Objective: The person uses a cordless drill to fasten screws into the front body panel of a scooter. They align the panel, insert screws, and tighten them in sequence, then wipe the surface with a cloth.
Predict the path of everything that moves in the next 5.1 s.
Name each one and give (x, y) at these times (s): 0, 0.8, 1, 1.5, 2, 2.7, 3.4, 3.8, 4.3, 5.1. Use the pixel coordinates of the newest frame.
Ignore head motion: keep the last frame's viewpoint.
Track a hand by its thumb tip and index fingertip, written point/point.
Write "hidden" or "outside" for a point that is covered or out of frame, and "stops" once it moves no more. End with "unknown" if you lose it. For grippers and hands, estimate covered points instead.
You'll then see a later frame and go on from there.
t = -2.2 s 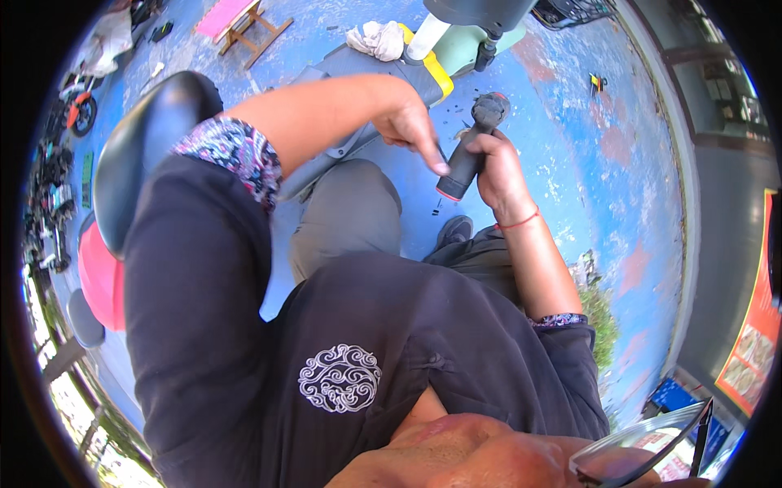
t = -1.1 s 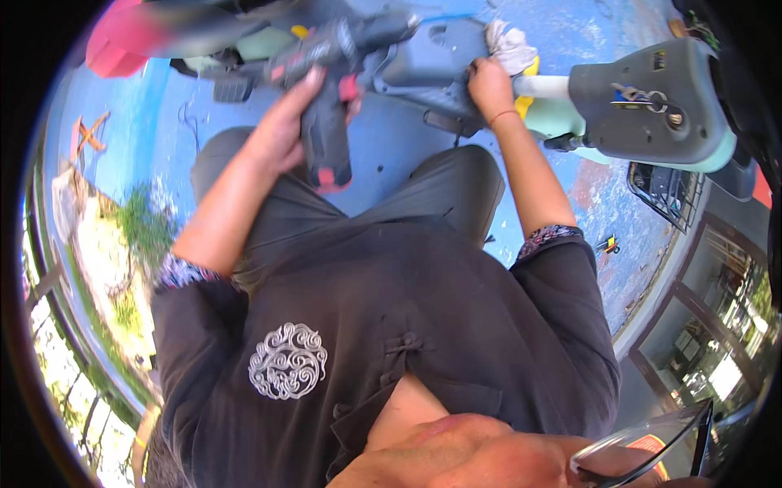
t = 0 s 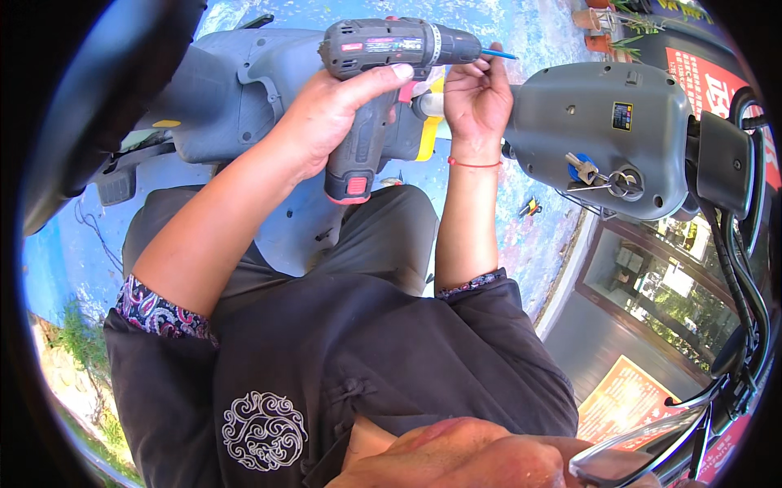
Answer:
gray and red cordless drill: (379, 73) (378, 55) (380, 51) (396, 51) (439, 52) (448, 51) (444, 51) (443, 51) (445, 52) (458, 52)
small dark screw: hidden (514, 56) (514, 54) (513, 51) (545, 69) (546, 71) (548, 72) hidden hidden hidden
left hand: (405, 72)/(407, 78) (405, 60)/(404, 57) (404, 60)/(408, 58) (422, 45)/(424, 59) (465, 42)/(461, 61) (478, 38)/(477, 60) (472, 39)/(470, 63) (474, 37)/(471, 63) (476, 40)/(473, 63) (489, 43)/(482, 65)
right hand: (503, 59)/(496, 46) (530, 60)/(517, 54) (529, 59)/(514, 52) (516, 53)/(504, 40) (518, 57)/(501, 33) (513, 60)/(488, 43) (488, 129)/(476, 115) (502, 145)/(493, 130) (557, 201)/(551, 191) (617, 218)/(613, 188)

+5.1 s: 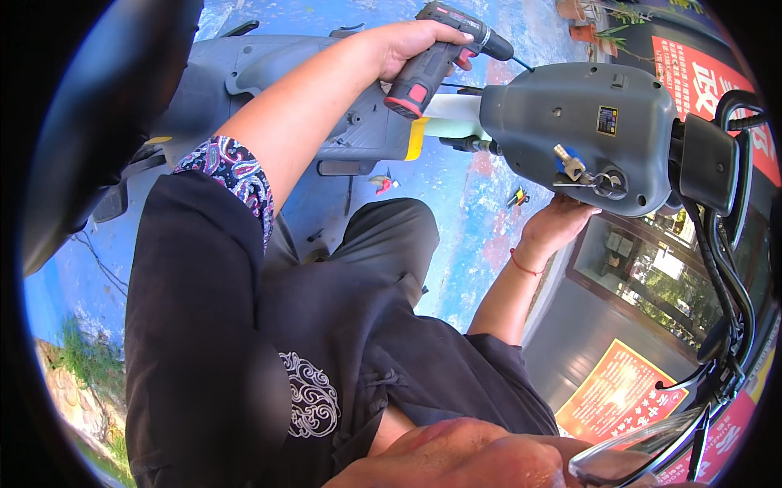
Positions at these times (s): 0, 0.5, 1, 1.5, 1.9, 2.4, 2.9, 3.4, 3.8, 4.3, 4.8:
gray and red cordless drill: (442, 51) (344, 60) (346, 105) (430, 152) (431, 165) (364, 119) (364, 122) (395, 144) stops
gray plastic scooter cover panel: (274, 68) (274, 68) (274, 68) (285, 92) (294, 92) (326, 30) (377, 44) (464, 94) (506, 111) (520, 107) (513, 102)
left hand: (472, 41)/(467, 63) outside/(390, 8) (342, 106)/(360, 75) (270, 138)/(248, 125) (282, 79)/(284, 96) (317, 48)/(313, 48) (337, 37)/(341, 40) (406, 90)/(418, 92) (478, 120)/(471, 68) (514, 123)/(495, 78) (506, 114)/(491, 72)
right hand: (604, 205)/(600, 176) (383, 152)/(386, 133) (321, 160)/(322, 100) (415, 194)/(409, 158) (417, 201)/(411, 184) (388, 142)/(394, 106) (376, 142)/(396, 102) (494, 160)/(487, 149) (532, 180)/(530, 172) (544, 177)/(544, 186) (535, 169)/(530, 180)

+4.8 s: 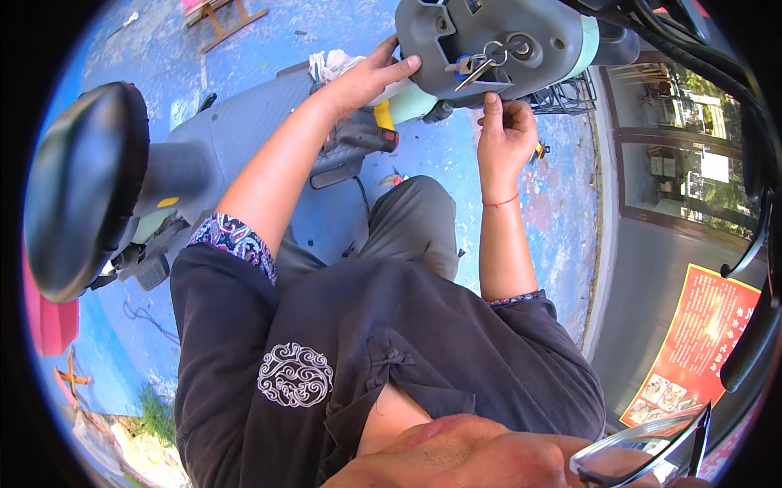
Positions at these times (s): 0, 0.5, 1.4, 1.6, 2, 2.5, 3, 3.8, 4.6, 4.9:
gray and red cordless drill: (357, 134) (333, 130) stops
gray plastic scooter cover panel: (433, 51) (446, 81) (423, 101) (412, 97) (389, 105) (330, 92) (268, 92) (254, 86) (238, 69) (250, 48)
crumpled white cloth: (332, 67) (332, 67) (332, 67) (332, 67) (332, 67) (332, 67) (331, 74) (287, 123) (288, 154) (275, 144)
left hand: (420, 62)/(406, 39) (414, 56)/(400, 37) (400, 71)/(392, 93) (383, 71)/(388, 88) (288, 111)/(294, 99) (261, 87)/(266, 84) (238, 97)/(248, 86) (224, 87)/(230, 78) (243, 90)/(243, 69) (262, 74)/(248, 41)
right hand: (486, 99)/(491, 112) (351, 134)/(353, 117) (462, 122)/(474, 105) (442, 115)/(436, 110) (416, 126)/(418, 125) (356, 109)/(363, 98) (341, 81)/(333, 62) (297, 129)/(301, 109) (260, 140)/(260, 137) (272, 140)/(271, 132)

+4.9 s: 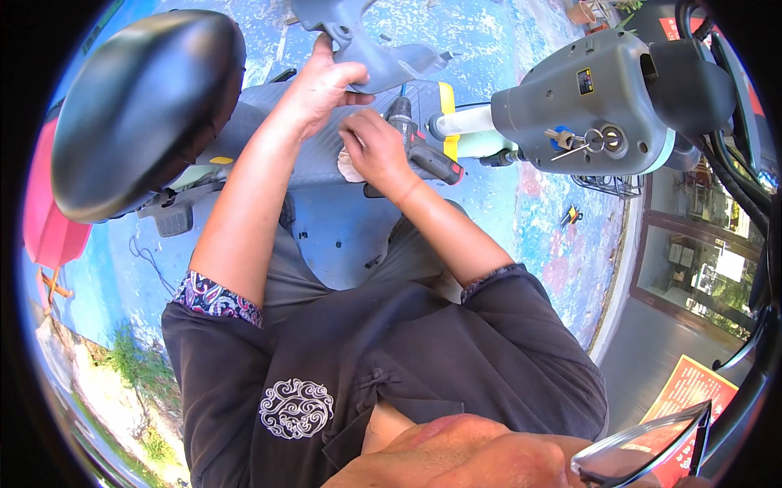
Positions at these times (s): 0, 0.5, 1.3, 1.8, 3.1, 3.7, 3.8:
gray plastic scooter cover panel: (364, 41) (467, 89) (357, 90) hidden (371, 65) (388, 48) (387, 47)
crumpled white cloth: (351, 161) (351, 161) (351, 161) (345, 106) (287, 105) stops
left hand: (365, 72)/(355, 32) (450, 118)/(437, 80) (329, 48)/(345, 29) (310, 15)/outside (346, 71)/(359, 55) (348, 74)/(370, 56) (349, 73)/(371, 56)
right hand: (346, 137)/(347, 129) (476, 198)/(483, 183) (440, 111)/(433, 108) (355, 112)/(357, 85) (391, 70)/(393, 62) (393, 91)/(388, 73) (397, 91)/(392, 72)

